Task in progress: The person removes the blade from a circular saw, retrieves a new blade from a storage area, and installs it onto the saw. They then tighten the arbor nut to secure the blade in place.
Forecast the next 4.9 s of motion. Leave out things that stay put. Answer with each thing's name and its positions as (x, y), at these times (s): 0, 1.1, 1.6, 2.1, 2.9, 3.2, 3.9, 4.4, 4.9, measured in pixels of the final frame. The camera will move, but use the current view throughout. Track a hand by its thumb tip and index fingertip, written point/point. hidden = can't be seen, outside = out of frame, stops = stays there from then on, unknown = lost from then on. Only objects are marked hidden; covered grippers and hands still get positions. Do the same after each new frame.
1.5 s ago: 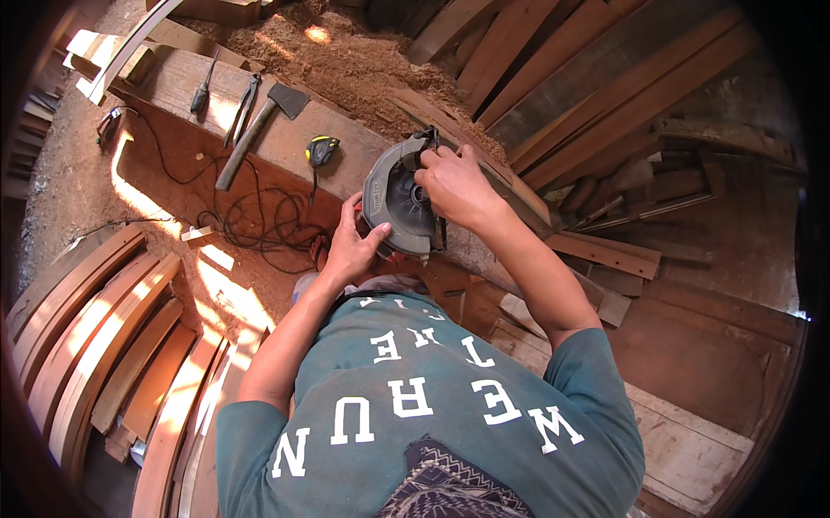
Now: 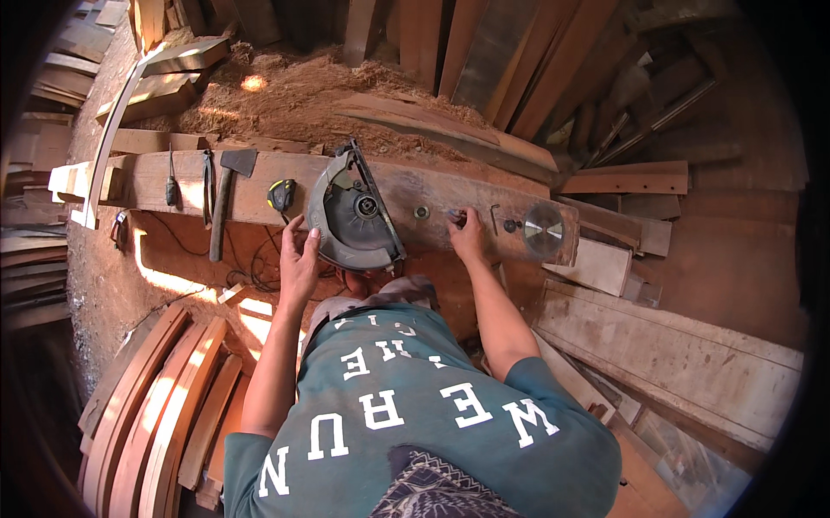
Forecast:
small blue-grey scrap: (458, 218) (455, 201) (483, 220) (492, 225) hidden hidden hidden hidden hidden
left hand: (314, 231)/(304, 216) (322, 227)/(312, 212) (322, 227)/(314, 213) (330, 225)/(317, 210) (343, 227)/(323, 212) stops
right hand: (453, 221)/(461, 211) (455, 200)/(466, 197) (476, 221)/(485, 215) (496, 227)/(507, 213) (378, 205)/(381, 202) (380, 204)/(383, 199) (382, 204)/(384, 198) (391, 204)/(389, 194) (377, 205)/(380, 199)

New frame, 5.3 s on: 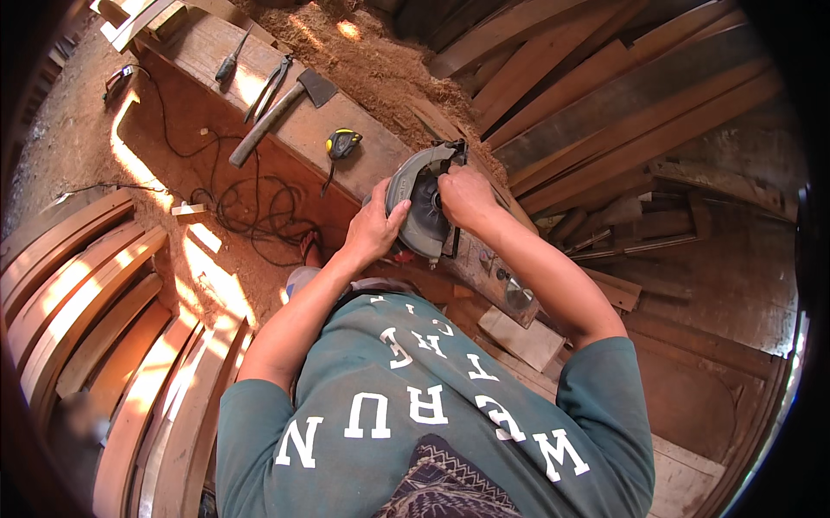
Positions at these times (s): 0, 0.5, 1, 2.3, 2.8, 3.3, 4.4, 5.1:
left hand: (407, 203)/(389, 179) (406, 203)/(388, 180) (408, 202)/(388, 179) (405, 202)/(387, 179) (406, 201)/(387, 178) (406, 201)/(388, 178) (405, 206)/(418, 185) (278, 245)/(271, 240)
right hand: (450, 197)/(449, 194) (444, 203)/(444, 200) (444, 205)/(447, 200) (444, 203)/(446, 200) (441, 204)/(444, 202) (441, 205)/(442, 202) (465, 251)/(463, 248) (402, 327)/(390, 337)

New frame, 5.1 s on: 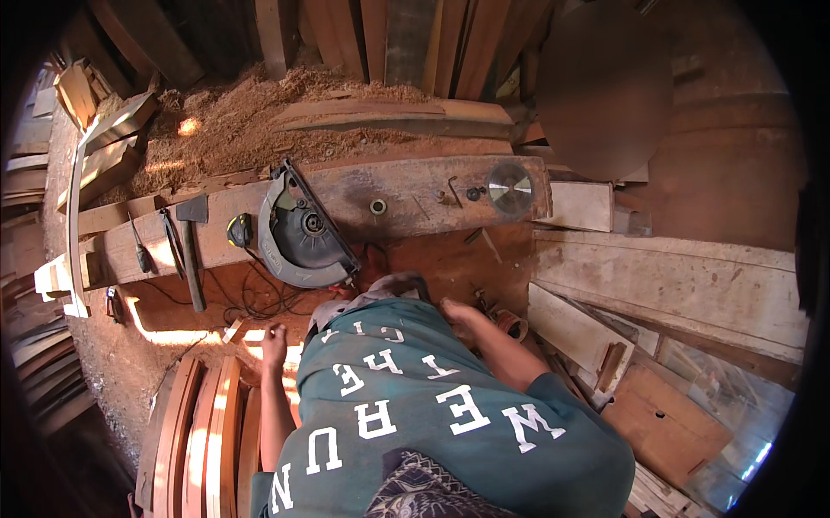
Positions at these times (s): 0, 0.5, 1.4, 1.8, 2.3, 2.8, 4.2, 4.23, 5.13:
round metal flange washer: (377, 206) (377, 206) (356, 208) (319, 227) (313, 227) stops
left hand: (280, 321)/(276, 319) (296, 332)/(292, 330) (313, 342)/(309, 340) (313, 339)/(309, 338) (317, 342)/(314, 341) (319, 340)/(315, 339) stops
right hand: (430, 300)/(428, 313) (398, 225)/(391, 205) (367, 215)/(357, 164) (336, 238)/(317, 180) (329, 221)/(284, 205) (330, 223)/(290, 198) (329, 229)/(313, 216) (332, 228)/(313, 215) (331, 215)/(318, 188)

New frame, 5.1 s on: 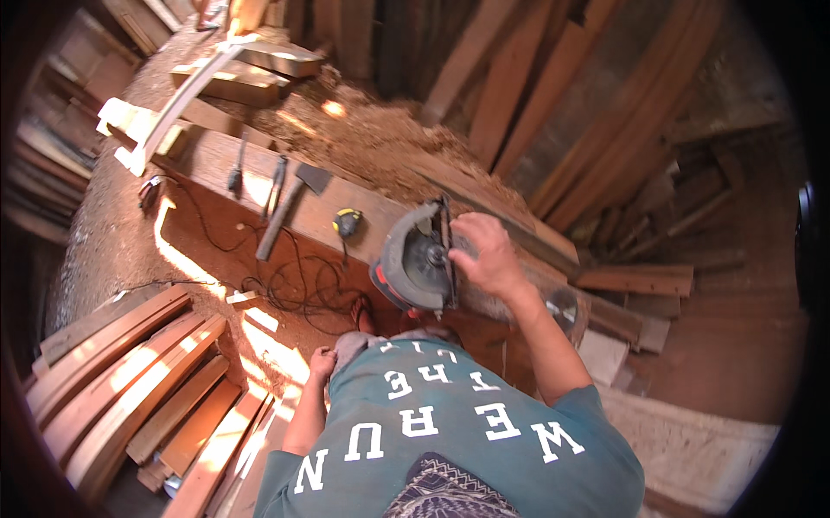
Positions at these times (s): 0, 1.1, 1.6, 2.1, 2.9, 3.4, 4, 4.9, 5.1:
shiny silver circular saw blade: (562, 308) (562, 308) (562, 308) (562, 308) (554, 317) (559, 319) (557, 319) (582, 307) (594, 325)
left hand: (334, 351)/(328, 348) (339, 336)/(344, 354) (356, 388)/(356, 390) (352, 421)/(354, 422) (385, 398)/(376, 390) (386, 404)/(377, 400) (423, 376)/(410, 368) (415, 390)/(401, 385) (427, 404)/(413, 396)
right hand: (456, 257)/(459, 232) (459, 385)/(453, 382) (471, 367)/(471, 366) (477, 379)/(476, 385) (543, 327)/(533, 331) (553, 321)/(567, 319) (550, 313)/(560, 278) (590, 298)/(593, 288) (592, 306)/(593, 294)

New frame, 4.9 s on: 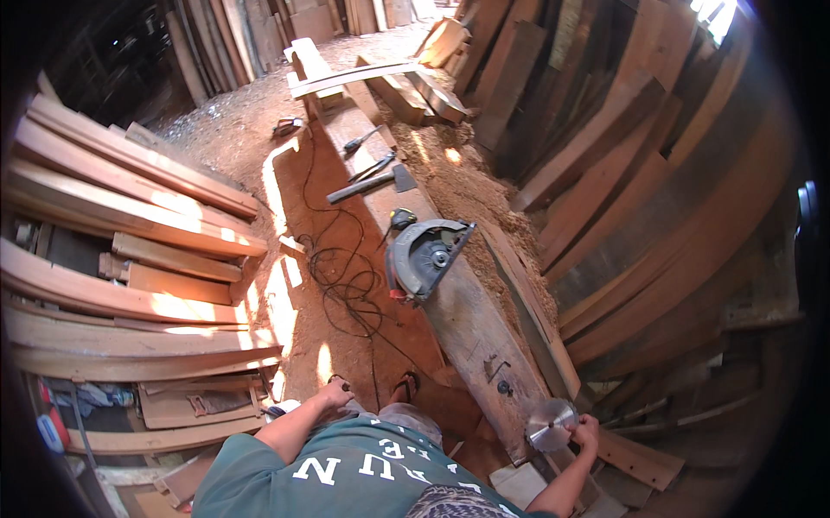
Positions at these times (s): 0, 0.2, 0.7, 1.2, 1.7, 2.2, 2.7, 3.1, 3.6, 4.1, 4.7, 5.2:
shiny silver circular saw blade: (551, 425) (549, 430) (276, 381) (192, 433) (170, 399) (152, 406) (150, 451) (190, 487) outside (267, 514) stops
left hand: (355, 396)/(349, 386) (354, 415)/(351, 404) (309, 412)/(298, 395) (220, 429)/(210, 424) (192, 412)/(192, 414) (193, 424)/(194, 432) (179, 454)/(183, 458) (211, 487)/(217, 492) (265, 515)/outside (286, 511)/(293, 516) stops
right hand: (566, 429)/(574, 422) (559, 422)/(567, 412) (294, 367)/(292, 359) (200, 410)/(197, 410) (181, 379)/(180, 380) (157, 384)/(160, 388) (148, 436)/(150, 440) unknown

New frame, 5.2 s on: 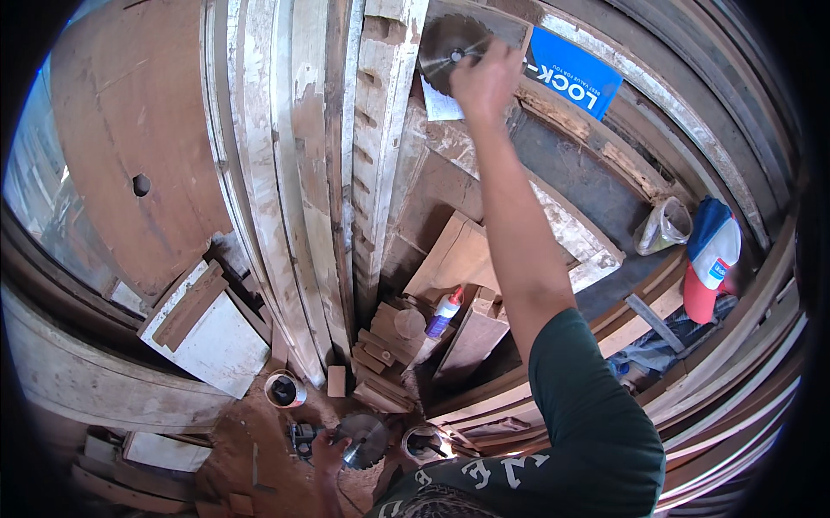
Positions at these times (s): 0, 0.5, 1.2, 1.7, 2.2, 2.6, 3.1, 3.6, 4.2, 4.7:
shiny silver circular saw blade: (361, 440) (363, 434) (369, 429) (362, 427) (410, 208) (472, 62) (459, 56) (458, 54) (451, 55) (445, 53)
dark steel circular saw blade: (456, 56) (457, 56) (457, 56) (462, 46) (581, 104) (593, 322) (581, 351) (578, 348) (574, 350) (565, 336)
left hand: (350, 440)/(340, 433) (351, 435)/(341, 428) (355, 428)/(347, 424) (350, 426)/(342, 421) (390, 192)/(391, 182) (469, 39)/(473, 23) (467, 39)/(477, 22) (464, 34)/(474, 16) (449, 29)/(462, 21) (450, 19)/(459, 7)
right hand: (465, 59)/(485, 40) (493, 44)/(499, 40) (489, 42)/(496, 37) (491, 23)/(497, 21) (630, 88)/(631, 84) (635, 306)/(637, 299) (617, 340)/(619, 337) (613, 339)/(614, 335) (610, 342)/(611, 338) (604, 328)/(606, 324)

